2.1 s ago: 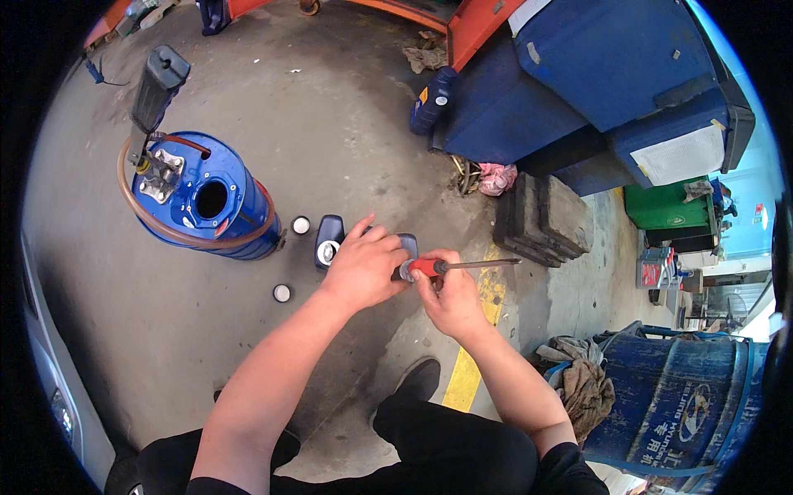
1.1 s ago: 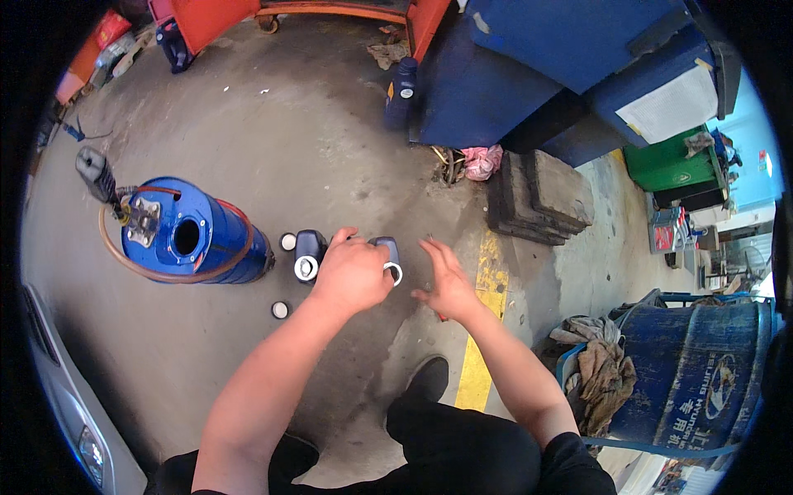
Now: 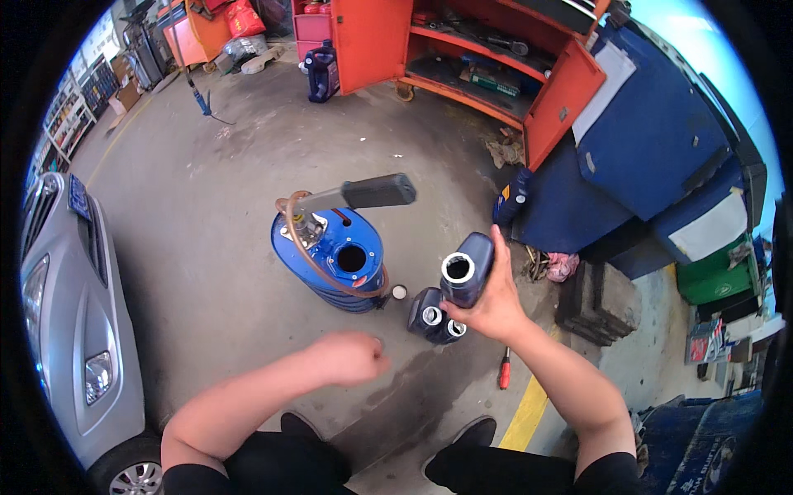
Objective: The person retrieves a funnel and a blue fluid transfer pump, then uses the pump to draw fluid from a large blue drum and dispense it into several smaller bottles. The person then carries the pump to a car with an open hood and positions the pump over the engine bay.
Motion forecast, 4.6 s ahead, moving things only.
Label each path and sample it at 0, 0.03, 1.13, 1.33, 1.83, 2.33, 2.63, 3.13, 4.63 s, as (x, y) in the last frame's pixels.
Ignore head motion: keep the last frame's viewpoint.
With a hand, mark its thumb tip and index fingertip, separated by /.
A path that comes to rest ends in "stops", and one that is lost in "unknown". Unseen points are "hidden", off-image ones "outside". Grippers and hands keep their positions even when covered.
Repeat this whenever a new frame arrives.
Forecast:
dark blue oil bottle with yellow label: (467, 269) (460, 265) (422, 227) (416, 230) (414, 229) (415, 230) (410, 227) (411, 226) (406, 232)
left hand: (392, 361)/(373, 361) (382, 375)/(362, 375) (385, 419)/(368, 405) (386, 418)/(370, 404) (465, 295)/(477, 292) (396, 260)/(417, 243) (400, 248)/(428, 230) (409, 247)/(434, 228) (402, 247)/(431, 224)
right hand: (448, 309)/(500, 230) (443, 302)/(492, 223) (383, 249)/(338, 223) (387, 248)/(342, 220) (385, 246)/(348, 216) (389, 243)/(348, 210) (411, 256)/(357, 212) (402, 254)/(358, 216) (401, 253)/(356, 215)

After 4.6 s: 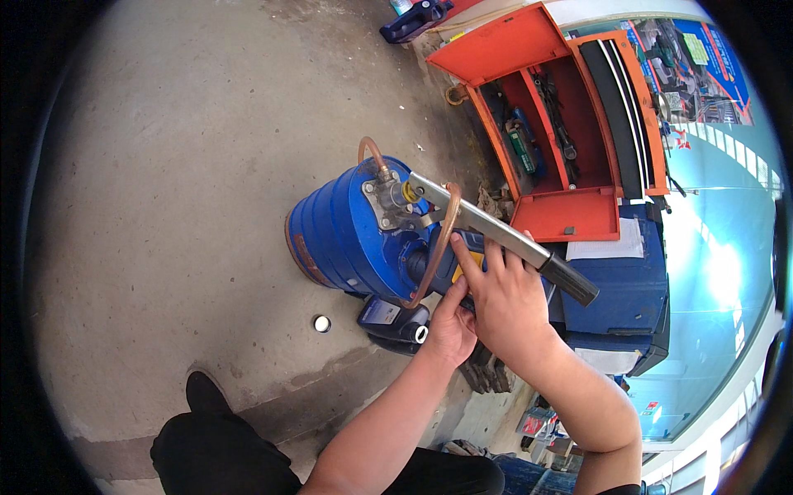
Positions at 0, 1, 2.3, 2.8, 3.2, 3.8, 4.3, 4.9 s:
dark blue oil bottle with yellow label: (478, 272) hidden (485, 271) (488, 286) (497, 290) (493, 294) (513, 306) (511, 327)
blue bottle cap with white liner: (322, 323) (322, 323) (322, 323) (322, 323) (322, 319) (432, 301) (465, 266) (515, 324)

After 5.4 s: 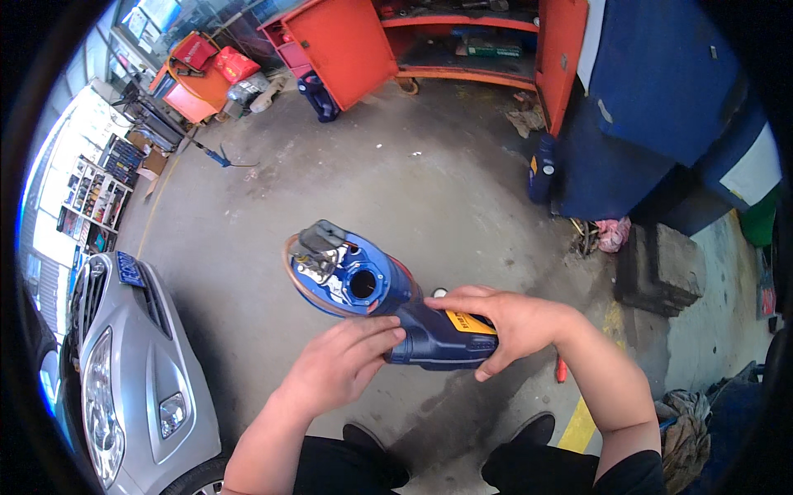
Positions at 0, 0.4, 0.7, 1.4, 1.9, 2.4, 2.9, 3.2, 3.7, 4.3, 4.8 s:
dark blue oil bottle with yellow label: (446, 337) (533, 238) (537, 249) (535, 254) (535, 254) (535, 254) (535, 254) (535, 254) hidden hidden hidden
dark blue oil bottle with yellow label: (485, 330) (485, 330) (485, 330) (505, 342) (489, 343) (468, 351) (449, 309) (431, 278) (417, 249) (406, 248) (394, 252)
blue bottle cap with white liner: (392, 345) (506, 272) (539, 247) (540, 249) (540, 249) (540, 249) (540, 249) (540, 249) hidden hidden hidden
left hand: (384, 361)/(399, 331) (385, 340)/(405, 297) (469, 361)/(476, 319) (503, 371)/(508, 346) (480, 384)/(480, 369) (453, 372)/(468, 360) (380, 419)/(375, 392) (391, 469)/(385, 451) (428, 450)/(425, 436) (403, 283)/(442, 256) (409, 255)/(438, 234)
right hand: (482, 377)/(426, 302) (526, 279)/(538, 193) (515, 274)/(551, 225) (493, 381)/(515, 303) (484, 379)/(504, 298) (475, 384)/(477, 307) (457, 346)/(462, 267) (454, 313)/(440, 235) (406, 257)/(375, 222) (429, 271)/(373, 221) (410, 309)/(374, 255)

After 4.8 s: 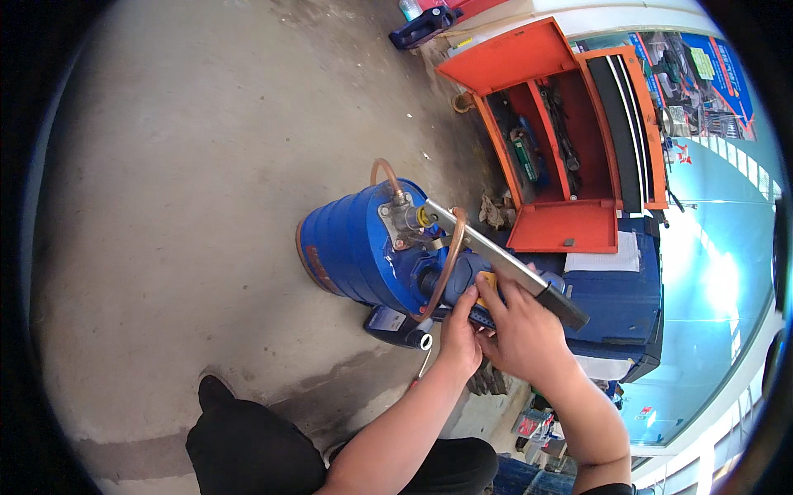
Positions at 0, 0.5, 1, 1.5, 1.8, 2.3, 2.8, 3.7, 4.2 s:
dark blue oil bottle with yellow label: (489, 291) (496, 294) (491, 290) (494, 292) (492, 291) (492, 292) (494, 293) (482, 309) (455, 307)
left hand: (472, 288)/(485, 284) (464, 283)/(479, 282) (470, 282)/(486, 282) (471, 283)/(488, 279) (472, 283)/(491, 280) (469, 283)/(494, 280) (473, 285)/(498, 281) (484, 311)/(483, 305) (468, 320)/(454, 306)
right hand: (480, 338)/(481, 283) (614, 299)/(609, 280) (499, 277)/(500, 250) (499, 278)/(498, 250) (497, 277)/(495, 250) (494, 279)/(494, 247) (499, 281)/(495, 250) (491, 309)/(497, 289) (469, 318)/(474, 282)

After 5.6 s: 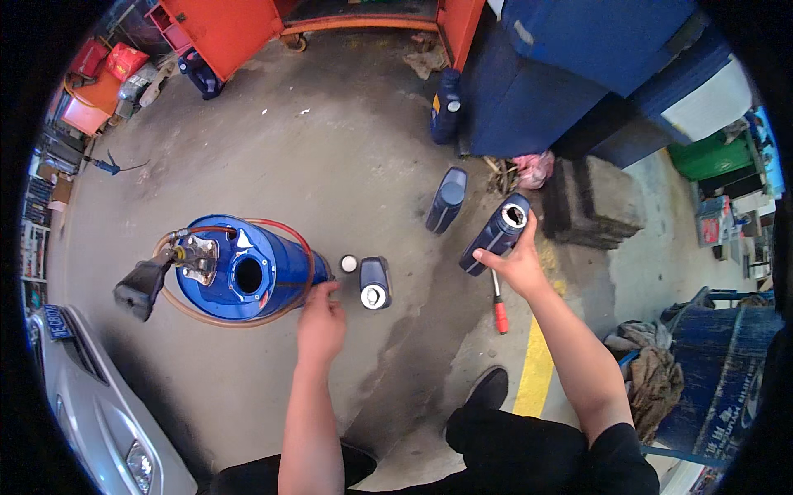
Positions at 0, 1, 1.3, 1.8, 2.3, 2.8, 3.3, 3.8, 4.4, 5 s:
dark blue oil bottle with yellow label: (497, 235) (454, 300) (450, 297) (448, 305) (476, 293) (467, 291) (468, 235) (489, 220) (476, 210) (476, 210)
blue bottle cap with white liner: (349, 264) (407, 327) (422, 303) (427, 316) (409, 314) (427, 295) (467, 242) (476, 227) (489, 206) (489, 206)
left hand: (337, 315)/(335, 285) (416, 357)/(406, 323) (428, 324)/(415, 285) (419, 332)/(425, 302) (410, 328)/(397, 316) (416, 314)/(402, 283) (437, 272)/(458, 227) (486, 250)/(477, 227) (363, 303)/(374, 263) (356, 303)/(347, 291)
right hand: (475, 254)/(522, 206) (451, 334)/(466, 264) (449, 329)/(463, 256) (453, 339)/(449, 263) (455, 331)/(448, 261) (461, 328)/(457, 252) (466, 270)/(481, 204) (478, 241)/(499, 196) (467, 242)/(501, 196) (378, 321)/(378, 246)

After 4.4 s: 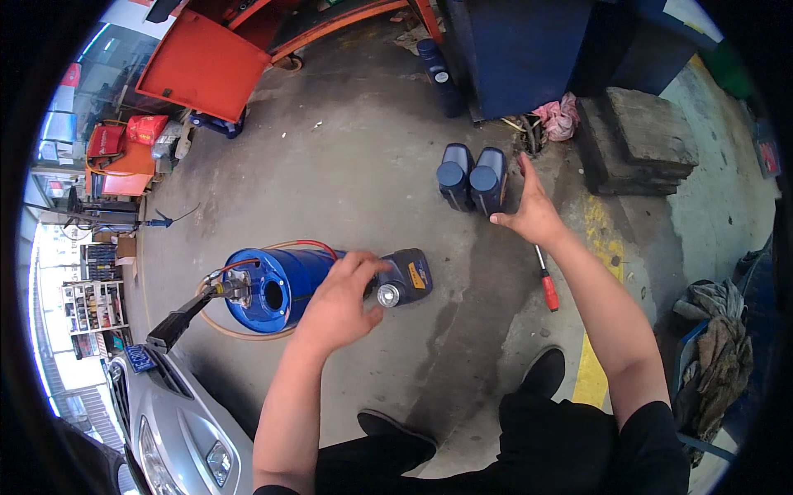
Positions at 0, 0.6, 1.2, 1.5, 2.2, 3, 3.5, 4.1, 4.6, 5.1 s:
dark blue oil bottle with yellow label: (403, 277) (400, 279) (394, 287) (373, 303) (286, 274) (256, 278) (277, 271) (256, 289) (281, 318) (285, 313)
left hand: (381, 302)/(385, 263) (386, 300)/(377, 289) (379, 304)/(372, 303) (358, 319)/(356, 313) (390, 482)/(377, 472) outside (498, 485)/(502, 462) (290, 290)/(309, 265) (332, 323)/(349, 308) (321, 333)/(328, 326)
right hand: (497, 216)/(524, 158) (419, 312)/(402, 240) (408, 314)/(394, 246) (400, 326)/(383, 247) (367, 261)/(286, 204) (316, 280)/(280, 236) (324, 292)/(297, 220) (175, 282)/(176, 243) (320, 327)/(356, 309) (329, 340)/(357, 329)

